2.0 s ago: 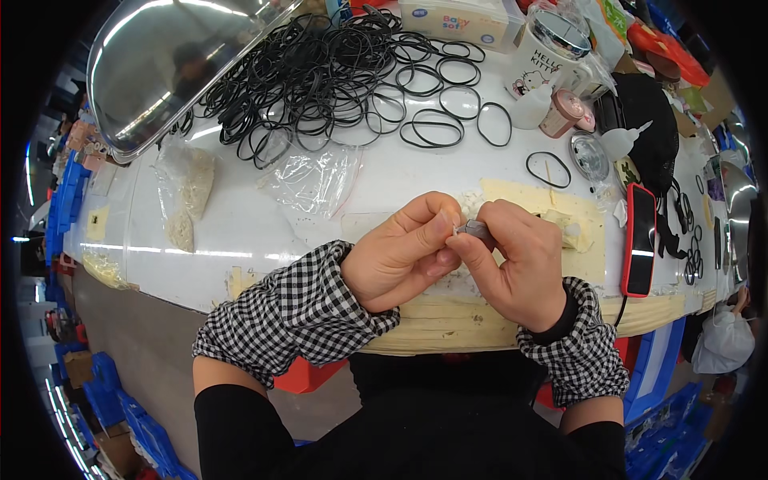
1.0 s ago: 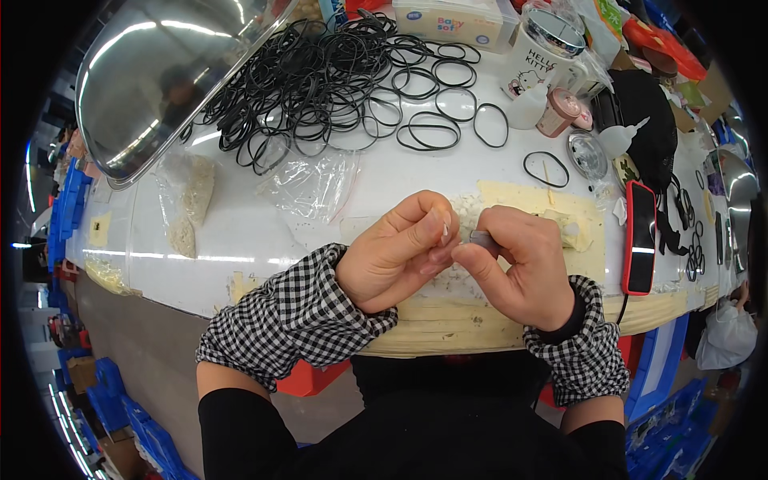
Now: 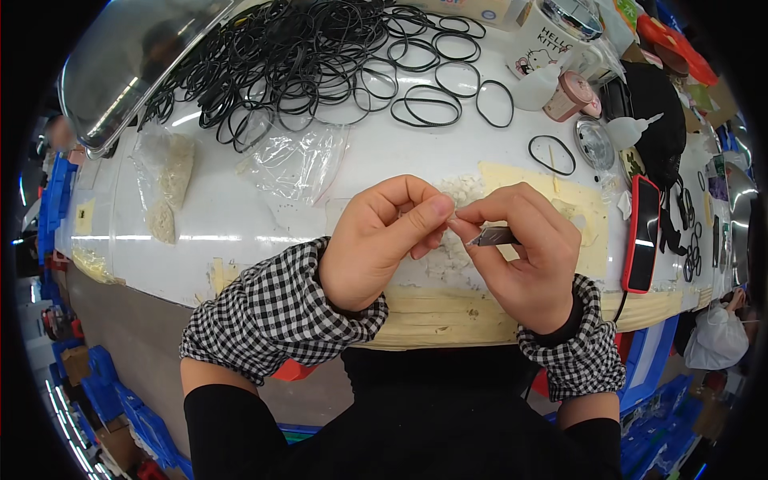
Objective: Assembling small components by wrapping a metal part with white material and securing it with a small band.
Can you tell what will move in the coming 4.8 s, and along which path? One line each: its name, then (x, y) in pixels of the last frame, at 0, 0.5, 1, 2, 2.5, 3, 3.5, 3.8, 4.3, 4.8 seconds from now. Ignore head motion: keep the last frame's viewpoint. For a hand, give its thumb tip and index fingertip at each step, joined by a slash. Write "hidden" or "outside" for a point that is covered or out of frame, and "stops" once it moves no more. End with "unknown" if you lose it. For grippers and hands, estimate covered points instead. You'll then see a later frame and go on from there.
grey metal craft knife: (496, 236) (508, 240) (517, 237) (455, 238) (517, 210) (518, 219) (493, 201) (483, 214) stops
tiny white plastic part: hidden hidden hidden hidden (460, 207) (452, 210) (451, 207) (453, 215) stops
left hand: (439, 197)/(445, 213) (441, 205)/(457, 216) (440, 205)/(454, 209) (402, 151)/(419, 160) (442, 204)/(463, 210) (437, 194)/(446, 206) (431, 183)/(446, 205) (437, 193)/(449, 212) (437, 193)/(446, 213) (438, 195)/(440, 215)
right hand: (476, 234)/(474, 214) (483, 227)/(480, 210) (494, 229)/(472, 194) (461, 240)/(458, 223) (469, 210)/(467, 204) (467, 216)/(468, 205) (458, 219)/(492, 203) (454, 224)/(499, 222) (458, 225)/(502, 230) (458, 225)/(505, 230)

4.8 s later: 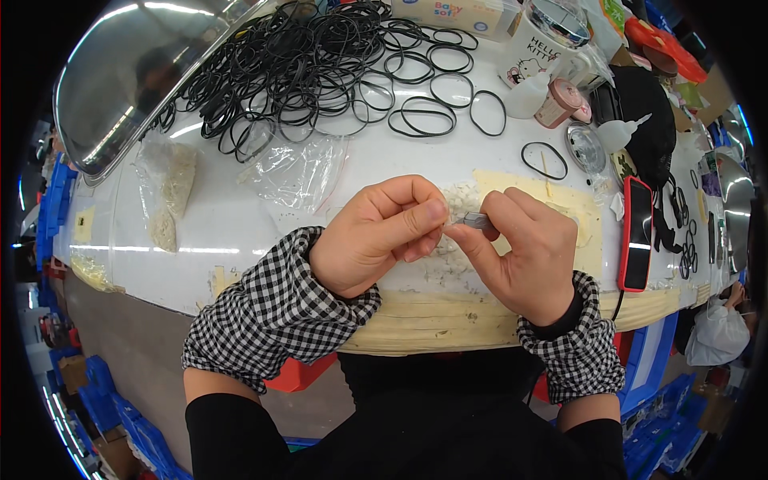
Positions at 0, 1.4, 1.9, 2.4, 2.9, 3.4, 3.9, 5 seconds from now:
grey metal craft knife: (476, 221) (476, 226) (473, 229) (510, 238) (492, 300) (472, 270) (472, 217) (458, 234)
tiny white plastic part: (446, 223) (450, 228) (448, 230) (437, 204) hidden hidden hidden hidden
tiny white plastic part: hidden hidden hidden hidden hidden (451, 249) (433, 224) (434, 234)
left hand: (435, 200)/(437, 220) (439, 205)/(443, 224) (439, 205)/(442, 224) (429, 188)/(435, 209) (430, 192)/(446, 192) (439, 246)/(463, 254) (421, 209)/(431, 232) (417, 221)/(430, 229)
right hand: (455, 230)/(500, 233) (450, 240)/(495, 234) (454, 239)/(499, 238) (481, 253)/(514, 251) (498, 304)/(504, 295) (466, 267)/(478, 255) (438, 243)/(479, 222) (429, 245)/(464, 245)

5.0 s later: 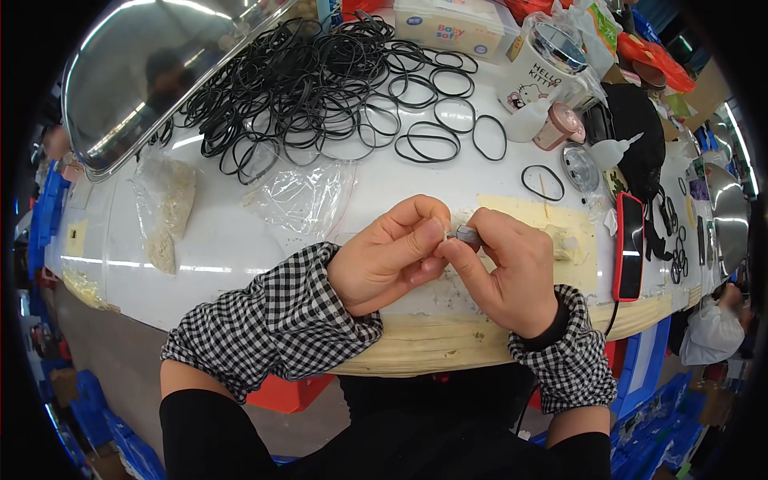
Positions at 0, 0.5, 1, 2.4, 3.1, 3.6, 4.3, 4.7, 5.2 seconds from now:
grey metal craft knife: (468, 236) (463, 239) (463, 239) (471, 234) (470, 240) (450, 264) (499, 241) (496, 237) (504, 235)
right hand: (442, 247)/(475, 248) (439, 247)/(470, 253) (440, 249)/(469, 252) (439, 248)/(480, 245) (439, 251)/(475, 249) (451, 267)/(452, 251) (462, 239)/(456, 223) (459, 240)/(450, 224) (462, 240)/(458, 218)

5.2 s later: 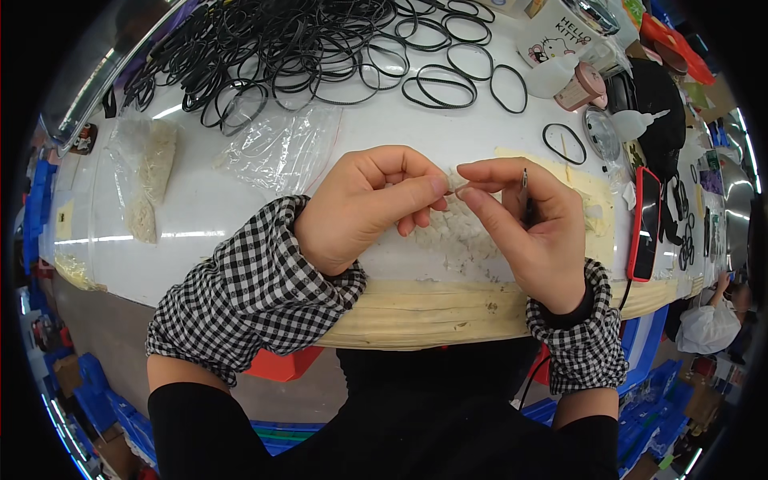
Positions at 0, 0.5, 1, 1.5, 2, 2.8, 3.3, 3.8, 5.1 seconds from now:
grey metal craft knife: (526, 198) (529, 196) (520, 204) (506, 205) (484, 190) (468, 229) (476, 220) (487, 210) (477, 202)
tiny white plastic part: (456, 188) (452, 186) (454, 190) (449, 179) (440, 175) (446, 173) (445, 173) (447, 170) (454, 181)
left hand: (438, 180)/(444, 190) (439, 183)/(444, 191) (441, 186)/(443, 192) (444, 178)/(442, 180) (427, 165)/(442, 175) (432, 167)/(445, 172) (435, 165)/(444, 173) (438, 170)/(445, 171) (441, 177)/(448, 184)
right hand: (477, 200)/(472, 174) (476, 197)/(475, 165) (470, 198)/(471, 172) (457, 202)/(468, 178) (443, 211)/(488, 191) (474, 205)/(463, 185) (464, 201)/(462, 184) (461, 207)/(460, 185) (444, 215)/(490, 217)

